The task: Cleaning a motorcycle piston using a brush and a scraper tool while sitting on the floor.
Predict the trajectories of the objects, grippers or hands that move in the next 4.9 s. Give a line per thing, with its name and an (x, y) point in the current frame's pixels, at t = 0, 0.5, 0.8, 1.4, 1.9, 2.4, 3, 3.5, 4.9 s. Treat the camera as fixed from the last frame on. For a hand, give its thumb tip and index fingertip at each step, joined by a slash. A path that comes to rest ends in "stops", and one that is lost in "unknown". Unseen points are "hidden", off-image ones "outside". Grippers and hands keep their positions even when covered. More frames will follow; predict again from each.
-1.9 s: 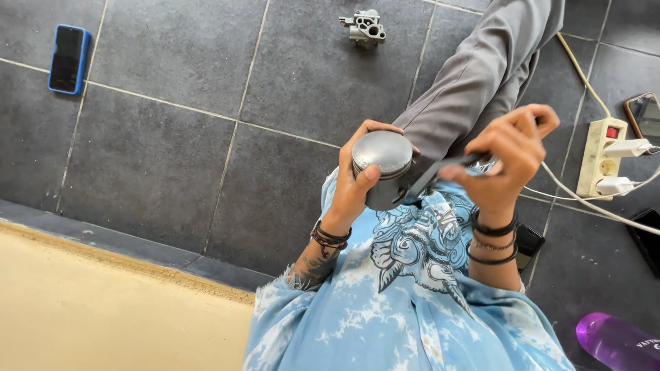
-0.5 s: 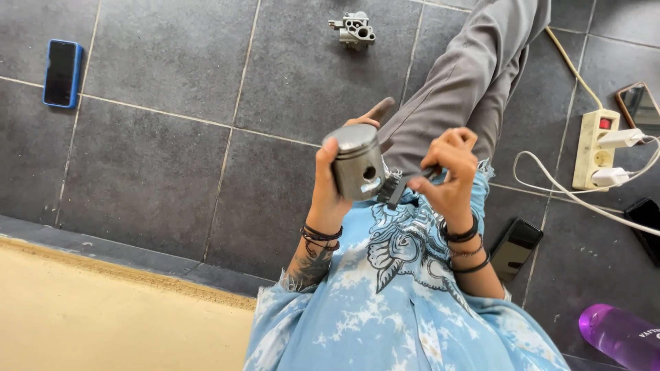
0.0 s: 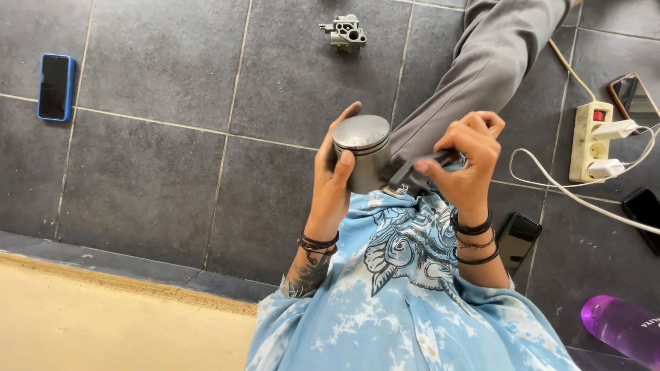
grey metal piston: (363, 154) (349, 150) (351, 150) (366, 157) (363, 154) (354, 151) (367, 158) stops
small black brush: (416, 167) (396, 182) (400, 170) (413, 159) (412, 155) (400, 178) (419, 158) (413, 159) (405, 184)
left hand: (349, 149)/(356, 107) (351, 156)/(352, 116) (350, 149)/(353, 116) (352, 151)/(356, 119) (364, 156)/(369, 112) (347, 152)/(353, 108) (363, 159)/(384, 127) (359, 155)/(378, 119) (361, 156)/(383, 123)
right hand: (409, 166)/(439, 157) (389, 182)/(418, 169) (392, 169)/(420, 161) (406, 162)/(426, 154) (408, 154)/(432, 150) (397, 177)/(419, 166) (413, 163)/(434, 152) (409, 163)/(430, 154) (407, 186)/(421, 172)

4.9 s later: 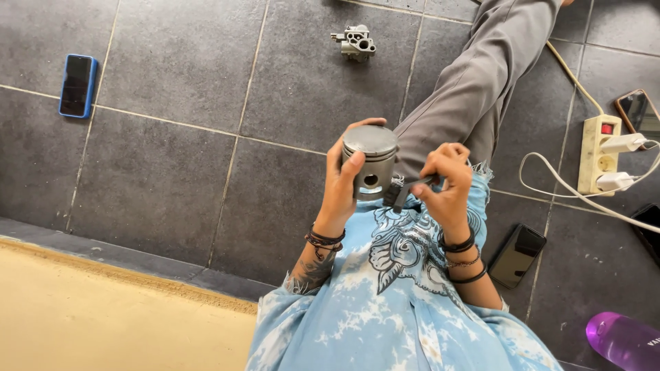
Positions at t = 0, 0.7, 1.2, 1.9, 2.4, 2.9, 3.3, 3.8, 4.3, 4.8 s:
grey metal piston: (370, 161) (363, 149) (360, 146) (357, 145) (364, 147) (366, 146) (366, 147) (364, 146) (362, 148) (365, 151)
small black brush: (410, 188) (406, 185) (411, 172) (399, 186) (420, 162) (408, 182) (412, 177) (418, 165) (408, 172) (409, 175)
left hand: (367, 159)/(389, 127) (358, 154)/(357, 103) (367, 157)/(348, 104) (362, 159)/(344, 106) (365, 161)/(348, 109) (366, 163)/(351, 111) (368, 162)/(351, 112) (364, 161)/(350, 111) (366, 156)/(352, 110) (369, 161)/(358, 110)
right hand: (412, 189)/(426, 177) (397, 188)/(431, 176) (402, 174)/(438, 165) (395, 183)/(430, 168) (407, 161)/(442, 159) (397, 184)/(428, 174) (400, 178)/(431, 173) (405, 170)/(436, 167) (402, 170)/(432, 168) (399, 188)/(426, 171)

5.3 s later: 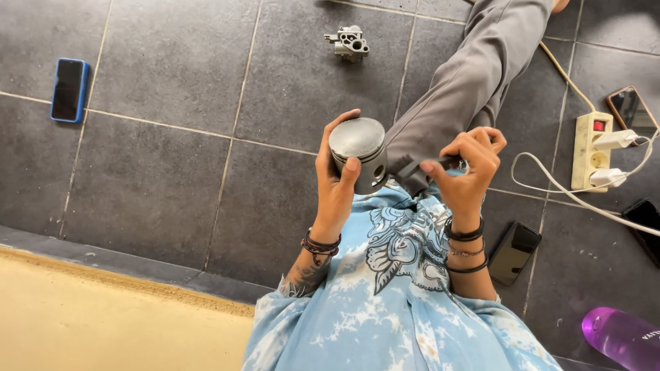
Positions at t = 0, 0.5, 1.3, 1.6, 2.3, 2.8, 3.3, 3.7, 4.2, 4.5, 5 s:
grey metal piston: (359, 154) (370, 158) (374, 170) (367, 171) (368, 171) (366, 174) (364, 170) (344, 169) (346, 169) (353, 171) (348, 168)
small black brush: (419, 165) (411, 177) (423, 178) (417, 176) (405, 193) (420, 174) (412, 171) (397, 165) (396, 180) (386, 191) (405, 161)
left hand: (353, 159)/(355, 112) (356, 164)/(366, 117) (392, 200)/(386, 136) (380, 187)/(378, 135) (389, 186)/(377, 137) (385, 184)/(376, 137) (351, 176)/(373, 135) (323, 171)/(354, 130) (326, 173)/(358, 132) (342, 175)/(362, 135) (340, 172)/(357, 131)
right hand: (412, 165)/(439, 166) (403, 186)/(420, 168) (409, 205)/(435, 178) (403, 199)/(433, 173) (398, 221)/(425, 183) (403, 199)/(430, 172) (394, 205)/(427, 171) (378, 186)/(415, 155) (375, 209)/(413, 176) (369, 222)/(403, 184) (383, 193)/(421, 163)

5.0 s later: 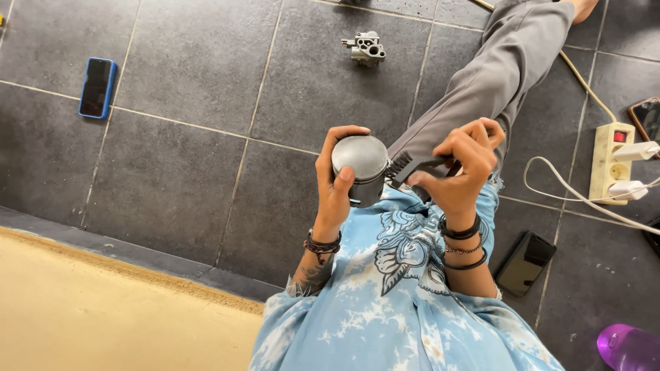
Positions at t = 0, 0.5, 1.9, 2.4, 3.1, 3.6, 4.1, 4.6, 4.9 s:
small black brush: (418, 163) (402, 183) (425, 165) (424, 173) (408, 197) (423, 175) (425, 168) (426, 172) (420, 174)
left hand: (353, 171)/(371, 132) (346, 173)/(362, 123) (378, 208)/(377, 132) (371, 203)/(371, 137) (363, 199)/(379, 136) (368, 186)/(381, 127) (374, 188)/(381, 126) (387, 198)/(378, 135) (382, 194)/(370, 133)
right hand: (394, 193)/(433, 166) (385, 204)/(428, 179) (405, 191)/(438, 164) (398, 209)/(432, 175) (395, 222)/(426, 183) (403, 200)/(433, 170) (406, 199)/(436, 167) (400, 209)/(432, 173) (396, 206)/(430, 174)

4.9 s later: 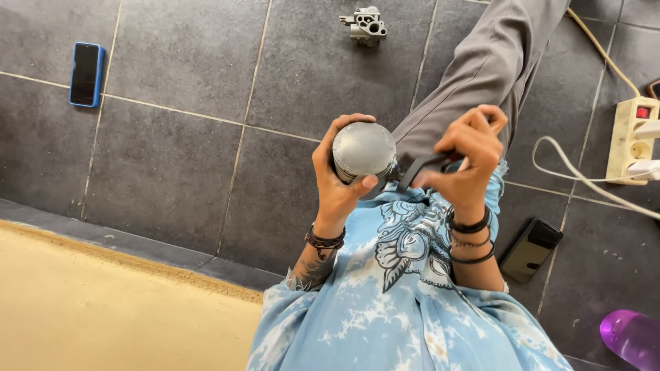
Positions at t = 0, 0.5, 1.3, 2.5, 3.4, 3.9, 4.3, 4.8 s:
grey metal piston: (364, 157) (363, 157) (344, 151) (353, 151) (357, 155) (353, 155) (349, 152) (359, 156)
small black brush: (422, 163) (421, 169) (423, 151) (402, 171) (408, 157) (401, 174) (398, 182) (409, 164)
left hand: (383, 186)/(369, 121) (382, 186)/(367, 118) (311, 150)/(357, 110) (325, 145)/(367, 110) (337, 161)/(374, 118) (329, 158)/(369, 113) (326, 155)/(369, 113) (337, 159)/(376, 118)
right hand: (398, 197)/(433, 162) (397, 208)/(431, 170) (423, 158)/(419, 161) (409, 182)/(407, 149) (414, 173)/(417, 139) (409, 186)/(410, 152) (407, 192)/(407, 158) (415, 181)/(416, 147)

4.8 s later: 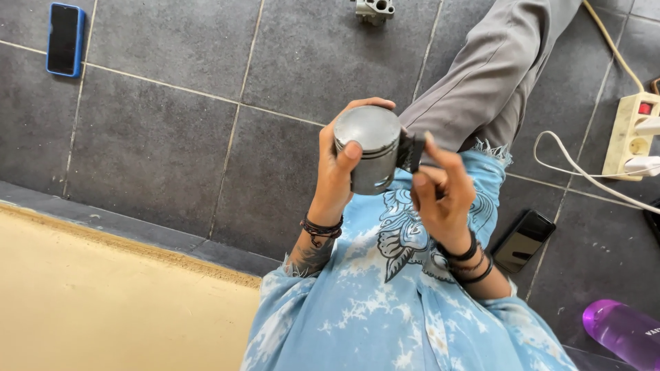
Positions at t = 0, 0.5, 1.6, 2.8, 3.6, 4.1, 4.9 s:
grey metal piston: (368, 147) (358, 144) (363, 147) (372, 120) (371, 133) (372, 128) (361, 122)
small black brush: (416, 158) (432, 160) (410, 148) (411, 165) (415, 172) (412, 159) (409, 163)
left hand: (347, 149)/(387, 108) (321, 127)/(379, 102) (330, 132)/(389, 113) (373, 132)/(367, 64) (361, 139)/(373, 88) (364, 131)/(368, 86) (341, 117)/(358, 76)
right hand: (421, 176)/(424, 141) (424, 160)/(430, 139) (398, 164)/(419, 137) (395, 181)/(422, 163) (403, 189)/(423, 159) (397, 180)/(421, 154) (394, 176)/(419, 155)

